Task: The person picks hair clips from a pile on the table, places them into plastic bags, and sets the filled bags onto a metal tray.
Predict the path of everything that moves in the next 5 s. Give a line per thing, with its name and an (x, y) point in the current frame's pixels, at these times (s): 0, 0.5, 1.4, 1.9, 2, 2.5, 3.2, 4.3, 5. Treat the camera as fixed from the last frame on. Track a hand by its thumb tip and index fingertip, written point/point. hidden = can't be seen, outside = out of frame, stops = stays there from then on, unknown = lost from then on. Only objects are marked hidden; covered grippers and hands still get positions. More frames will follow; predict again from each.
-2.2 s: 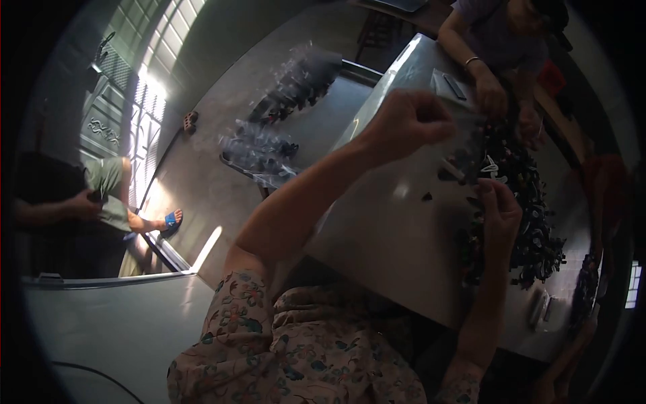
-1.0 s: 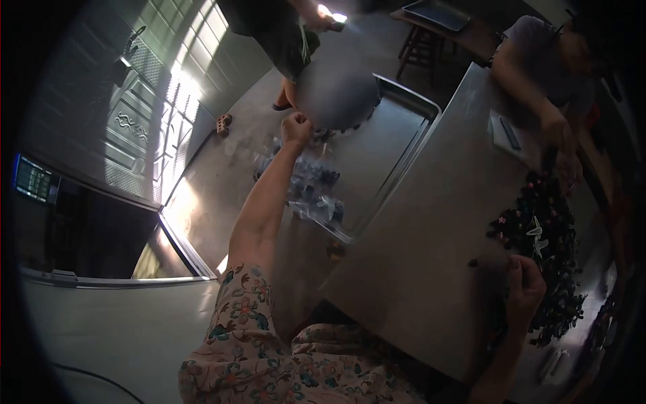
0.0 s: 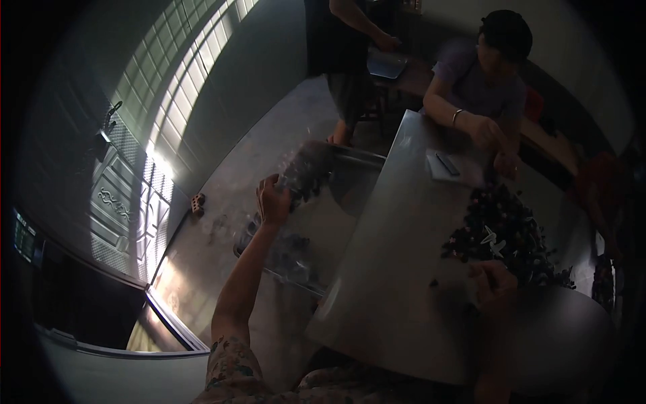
small clear plastic bag: hidden hidden hidden hidden hidden (572, 340) (595, 310) (485, 269) (480, 283)
left hand: (285, 188)/(276, 176) (448, 239)/(450, 225) (439, 242)/(440, 233) (439, 242)/(442, 235) (439, 241)/(442, 234) (440, 242)/(443, 235) (454, 244)/(457, 230) (475, 268)/(469, 274) (474, 262)/(470, 261)
right hand: (475, 271)/(474, 269) (554, 279)/(549, 273) (572, 342)/(577, 337) (576, 334)/(587, 329) (573, 334)/(582, 331) (582, 334)/(587, 330) (596, 310)/(598, 301) (501, 280)/(521, 262) (492, 287)/(498, 283)

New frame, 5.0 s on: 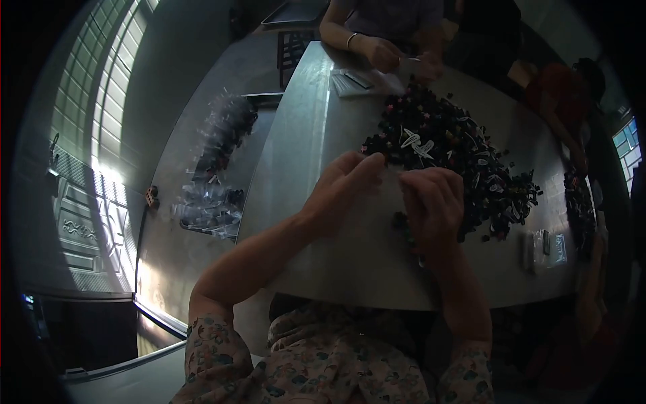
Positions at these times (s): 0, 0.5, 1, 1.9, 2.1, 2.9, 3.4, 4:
small clear plastic bag: (389, 184) (390, 176) (389, 170) (386, 189) (387, 190) (386, 189) (368, 165) (340, 135)
left hand: (375, 161)/(377, 164) (387, 187)/(392, 187) (383, 180)/(384, 180) (392, 203)/(389, 172) (377, 201)/(384, 183) (372, 208)/(387, 165) (359, 188)/(372, 144) (342, 163)/(344, 127)
right hand: (403, 185)/(405, 177) (406, 181)/(408, 170) (419, 181)/(428, 166) (399, 190)/(404, 186) (393, 195)/(397, 190) (378, 218)/(375, 197) (406, 197)/(402, 182) (355, 201)/(355, 194)

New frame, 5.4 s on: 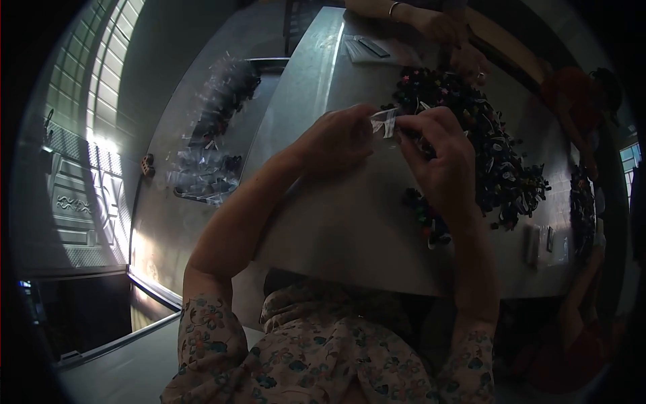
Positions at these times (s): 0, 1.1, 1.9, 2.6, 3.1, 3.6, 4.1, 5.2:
small clear plastic bag: (380, 127) (360, 109) (362, 111) (364, 112) (387, 127) (367, 112) (368, 116) (389, 147)
left hand: (369, 152)/(376, 116) (367, 139)/(373, 105) (365, 140)/(372, 107) (364, 141)/(373, 106) (376, 154)/(386, 118) (373, 144)/(376, 114) (371, 146)/(378, 118) (388, 177)/(400, 142)
right hand: (403, 137)/(404, 121) (404, 141)/(404, 126) (397, 136)/(400, 131) (402, 137)/(402, 128) (399, 135)/(401, 124) (422, 156)/(426, 147) (416, 131)/(420, 124) (404, 147)/(408, 138)

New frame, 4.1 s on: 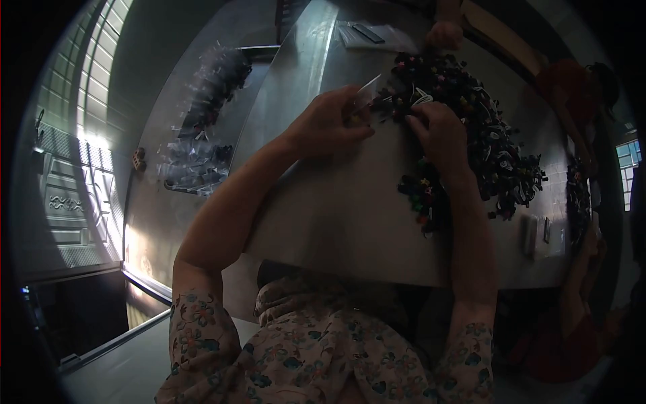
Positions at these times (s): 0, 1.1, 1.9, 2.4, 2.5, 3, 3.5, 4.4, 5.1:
small clear plastic bag: (362, 101) (385, 132) (388, 130) (390, 129) (390, 127) (268, 57) (202, 120) hidden hidden
left hand: (365, 132)/(372, 104) (384, 163)/(396, 128) (380, 118)/(388, 98) (375, 106)/(376, 102) (377, 107)/(378, 101) (248, 48)/(251, 42) (195, 117)/(196, 118) (203, 135)/(192, 126) (374, 126)/(376, 119)
right hand: (412, 117)/(416, 110) (402, 132)/(406, 123) (403, 119)/(402, 118) (411, 107)/(401, 109) (411, 109)/(401, 111) (423, 107)/(412, 104) (403, 119)/(397, 120) (410, 117)/(402, 114) (547, 209)/(547, 206)

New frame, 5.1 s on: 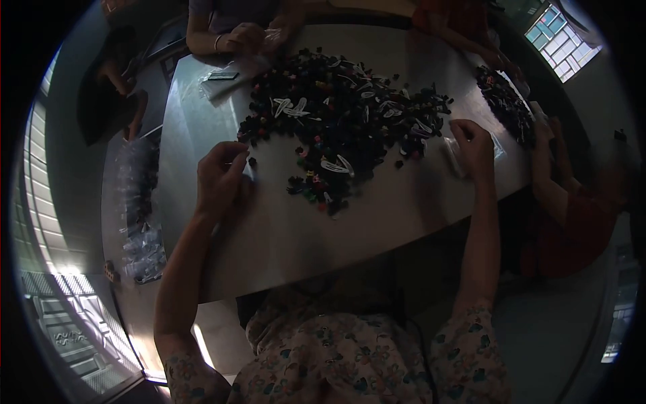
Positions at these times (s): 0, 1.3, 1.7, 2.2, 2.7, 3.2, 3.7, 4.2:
small clear plastic bag: hidden (491, 155) (512, 139) (330, 117) (260, 152) (250, 147) (233, 153) (229, 152)
left hand: (243, 154)/(244, 148) (243, 162)/(245, 156) (243, 161)/(244, 154) (264, 156)/(255, 126) (253, 166)/(261, 170) (240, 160)/(244, 169) (236, 157)/(236, 169) (237, 161)/(235, 173)
right hand: (453, 126)/(453, 123) (505, 138)/(504, 133) (520, 133)/(521, 129) (356, 88)/(349, 78) (271, 127)/(266, 121) (271, 130)/(270, 104) (258, 167)/(231, 147) (250, 172)/(232, 161)

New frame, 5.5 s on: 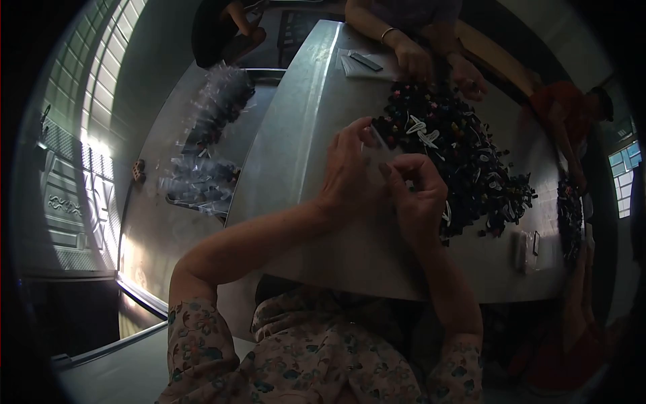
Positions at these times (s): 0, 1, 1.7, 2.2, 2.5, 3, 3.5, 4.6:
small clear plastic bag: (376, 155) (384, 167) (389, 169) (394, 165) (387, 166) (388, 175) (395, 168) (371, 116)
left hand: (389, 177)/(364, 119) (375, 164)/(378, 124) (367, 167)/(369, 136) (359, 181)/(369, 127) (362, 185)/(379, 139) (359, 184)/(381, 144) (369, 186)/(401, 142) (359, 143)/(368, 110)
right hand: (385, 169)/(392, 168) (380, 175)/(388, 164) (376, 180)/(379, 167) (376, 189)/(373, 175) (370, 192)/(366, 178) (367, 192)/(362, 181) (379, 193)/(375, 182) (402, 240)/(401, 203)

